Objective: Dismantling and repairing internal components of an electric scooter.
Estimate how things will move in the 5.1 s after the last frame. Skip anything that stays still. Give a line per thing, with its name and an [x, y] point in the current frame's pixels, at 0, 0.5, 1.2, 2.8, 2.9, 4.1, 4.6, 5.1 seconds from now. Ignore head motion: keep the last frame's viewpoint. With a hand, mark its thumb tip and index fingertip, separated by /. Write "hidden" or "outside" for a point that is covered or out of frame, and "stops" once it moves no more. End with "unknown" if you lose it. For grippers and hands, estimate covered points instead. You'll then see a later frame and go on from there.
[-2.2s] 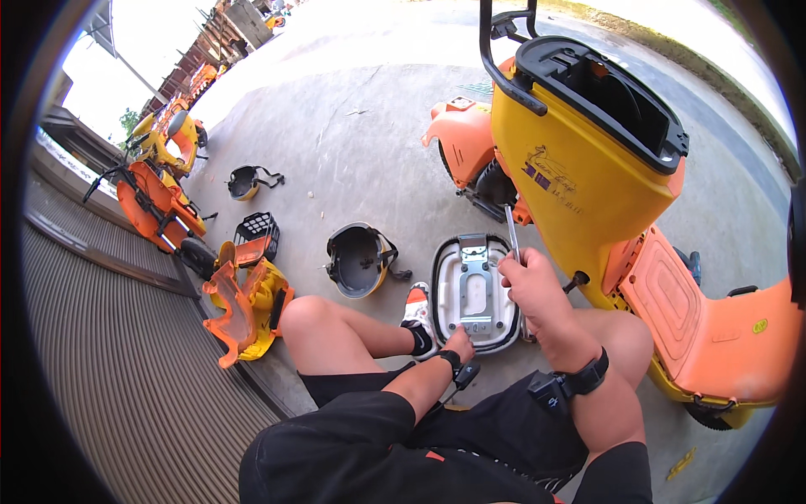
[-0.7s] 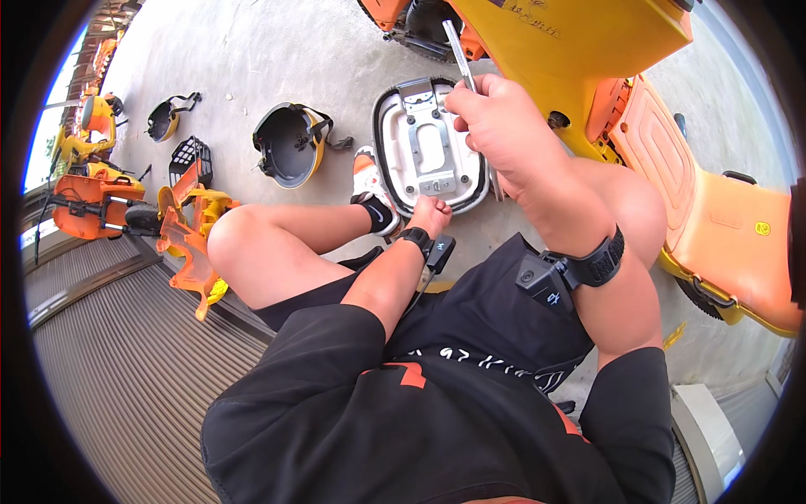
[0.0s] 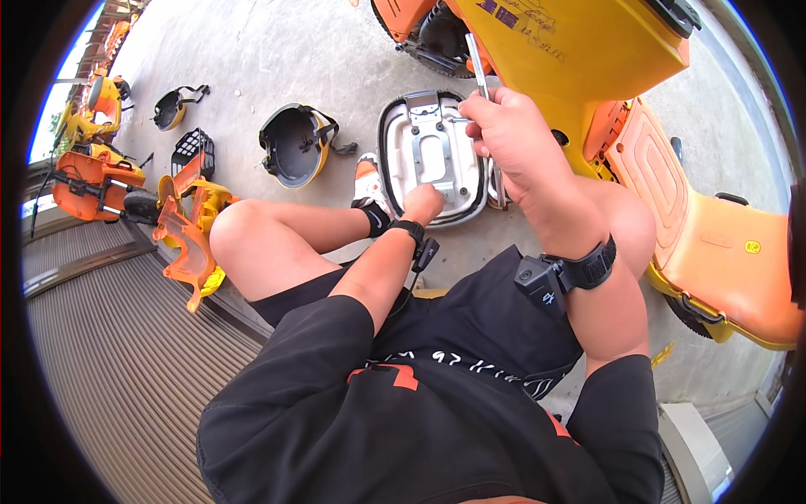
metal T-handle socket wrench: [485, 96] [477, 112] [390, 145] [502, 63] [503, 62] [487, 92] [521, 105] [522, 104]
small metal hinge bracket: [423, 102] [423, 102] [436, 97] [451, 161] [452, 162] [452, 163] [452, 163] [445, 149]
left hand: [440, 191]/[431, 198] [431, 146]/[424, 147] [404, 103]/[404, 100] [440, 172]/[435, 177] [438, 172]/[434, 177] [280, 156]/[266, 152] [445, 154]/[441, 131] [427, 145]/[423, 139]
right hand: [458, 101]/[460, 105] [453, 117]/[456, 122] [381, 151]/[392, 151] [476, 66]/[476, 70] [477, 66]/[477, 71] [464, 99]/[468, 103] [499, 83]/[503, 82] [498, 88]/[501, 88]

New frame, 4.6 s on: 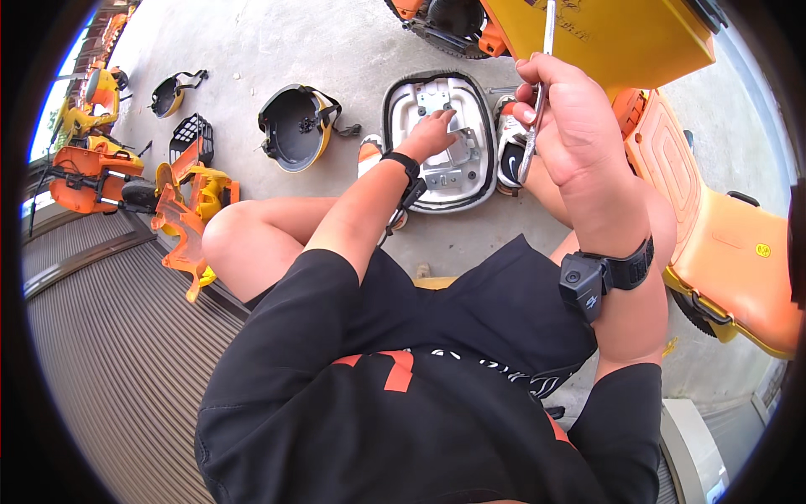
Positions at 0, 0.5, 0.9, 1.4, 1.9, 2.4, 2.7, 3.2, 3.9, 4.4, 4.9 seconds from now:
metal T-handle socket wrench: [543, 86] [543, 84] [536, 90] [530, 96] [522, 104] [524, 104] [519, 102] [515, 103] [499, 83] [487, 84] [513, 84]
small metal hinge bracket: [461, 146] [451, 131] [393, 118] [402, 120] stops
long metal seat mounting plate: [440, 149] [440, 149] [440, 149] [440, 149] [440, 149] [440, 149] [440, 149] [440, 149] [441, 141] [443, 133] [473, 151]
left hand: [452, 137]/[448, 113] [433, 128]/[429, 121] [378, 124]/[380, 127] [386, 132]/[381, 136] [418, 169]/[425, 179] [428, 164]/[431, 175] [430, 168]/[432, 175] [425, 170]/[430, 179] [439, 169]/[437, 175] [443, 151]/[442, 153] [444, 158]/[445, 161]
right hand: [519, 61]/[523, 61] [519, 66]/[521, 67] [513, 72]/[516, 75] [507, 72]/[511, 77] [499, 77]/[504, 79] [502, 81]/[509, 87] [492, 81]/[501, 86] [489, 79]/[496, 87] [473, 73]/[478, 69] [459, 71]/[468, 73] [492, 58]/[499, 59]

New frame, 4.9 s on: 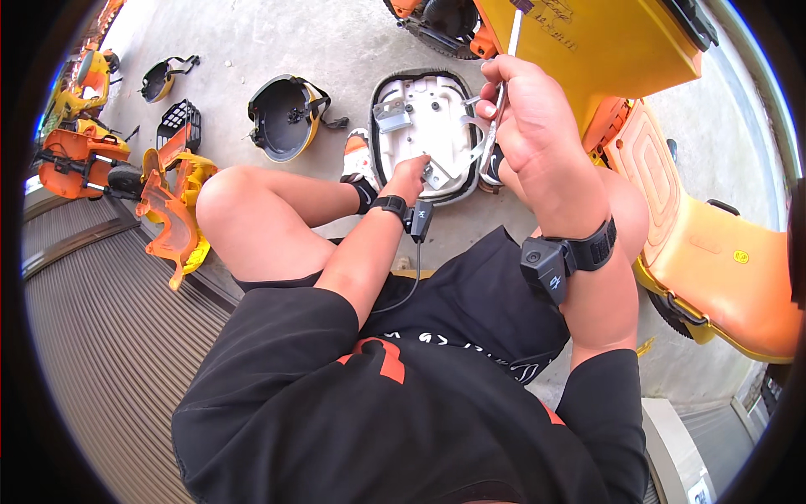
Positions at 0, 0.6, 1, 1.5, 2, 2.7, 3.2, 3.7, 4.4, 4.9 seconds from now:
metal T-handle socket wrench: [502, 88] [519, 92] [515, 94] [503, 88] [422, 62] [408, 52] [323, 32] outside [455, 14] [493, 52]
scooter seat with white underside: [424, 136] [424, 136] [424, 136] [424, 136] [417, 142] [426, 138] [371, 145] [244, 92] [196, 189] [302, 224]
long metal seat mounting plate: [458, 149] [459, 143] [423, 124] [428, 131] [264, 246] stops
left hand: [429, 154]/[430, 157] [419, 159]/[421, 156] [403, 160]/[405, 157] [411, 168]/[411, 168] [387, 195]/[388, 191] [397, 194]/[402, 192] [363, 211]/[368, 204] [224, 171]/[233, 157] [213, 258]/[221, 241] [311, 280]/[316, 269]
right hand: [484, 63]/[491, 64] [502, 64]/[510, 65] [496, 68]/[503, 66] [482, 69]/[491, 67] [398, 55]/[405, 53] [382, 37]/[389, 36] [298, 17]/[308, 12] outside outside [469, 29]/[472, 34]

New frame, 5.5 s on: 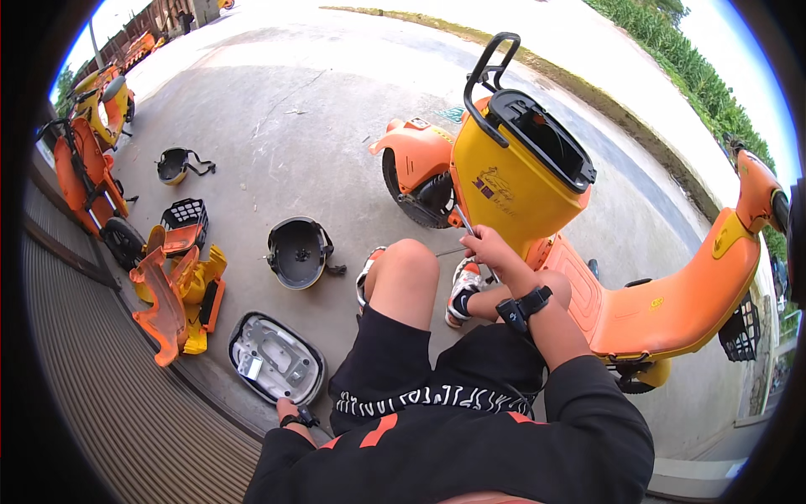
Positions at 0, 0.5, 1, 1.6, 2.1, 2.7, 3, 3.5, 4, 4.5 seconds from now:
metal T-handle socket wrench: [476, 239] [495, 213] [460, 168] [474, 177] [477, 176] [478, 163] [450, 160] [416, 174] [423, 179] [429, 203]
scooter seat with white underside: [276, 360] [265, 338] stops
black plastic storage bin: [542, 139] [542, 139] [542, 139] [544, 133] [562, 115] [651, 180] [547, 203] [502, 214] [480, 241] [471, 261]
black cable with blue connector: hidden hidden hidden hidden hidden [585, 131] [585, 131] [585, 131] [585, 131] [515, 225]
left hand: [292, 402]/[290, 396] [460, 230]/[461, 193] [453, 163]/[466, 187] [469, 169]/[475, 195] [473, 166]/[477, 191] [471, 156]/[474, 180] [443, 150]/[446, 177] [425, 158]/[450, 168] [454, 209]/[452, 202] [447, 228]/[442, 219]
right hand: [460, 239]/[462, 241] [493, 221]/[486, 222] [528, 164]/[542, 160] [537, 160]/[554, 162] [590, 92]/[599, 98] [727, 137]/[734, 128] [589, 219]/[601, 196] [500, 280]/[498, 245] [494, 237]/[497, 232] [493, 239]/[485, 237]

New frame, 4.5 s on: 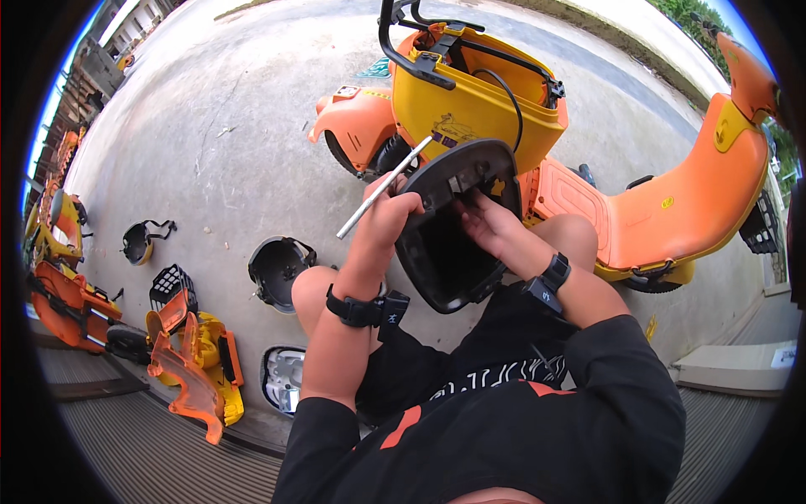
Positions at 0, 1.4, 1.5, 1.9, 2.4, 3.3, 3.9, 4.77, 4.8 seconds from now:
metal T-handle socket wrench: [384, 186] [345, 196] [325, 198] [296, 198] [388, 187] [425, 229] [382, 204] [382, 255] [374, 258]
black plastic storage bin: [457, 227] [431, 248] [420, 245] [497, 179] [480, 6] [214, 164] [222, 265] [195, 268] [195, 268]
black cable with blue connector: [494, 186] [515, 174] stops
left hand: [415, 207]/[405, 199] [367, 222]/[379, 184] [350, 215]/[360, 181] [299, 166]/[326, 173] [393, 165]/[406, 172] [413, 210]/[423, 221] [384, 196]/[383, 200] [376, 237]/[384, 247] [369, 241]/[375, 249]
right hand: [473, 190]/[464, 190] [472, 241]/[475, 221] [467, 237]/[472, 218] [571, 183]/[565, 164] [644, 33]/[602, 25] [237, 147]/[241, 147] [209, 250]/[218, 252] [241, 230]/[246, 240] [254, 221]/[260, 231]

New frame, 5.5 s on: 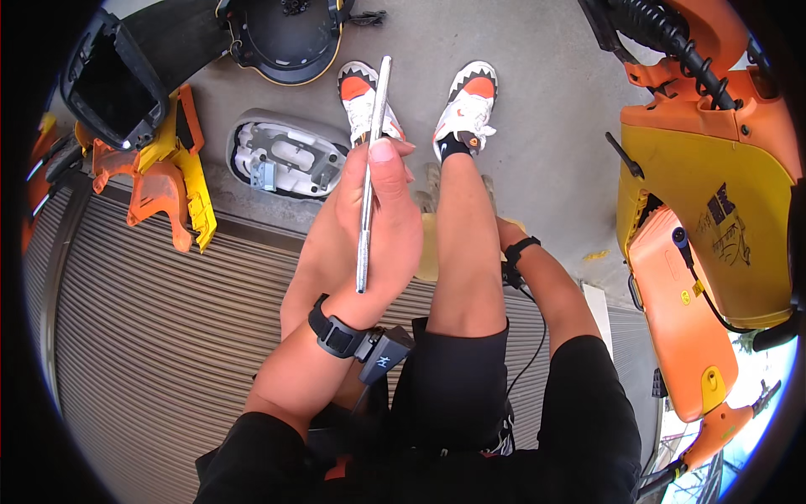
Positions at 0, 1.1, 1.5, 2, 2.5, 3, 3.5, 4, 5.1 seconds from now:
metal T-handle socket wrench: [371, 174] [156, 328] [109, 348] hidden hidden hidden hidden hidden hidden
small stool with yellow foam top: [466, 249] [540, 320] [559, 356] [517, 300] hidden hidden hidden hidden hidden
left hand: [375, 154]/[403, 163] [132, 328]/[188, 303] [106, 350]/[131, 338] unknown
right hand: [471, 247]/[464, 210] [537, 352]/[555, 314] [534, 398]/[565, 371] [491, 395]/[520, 361] unknown

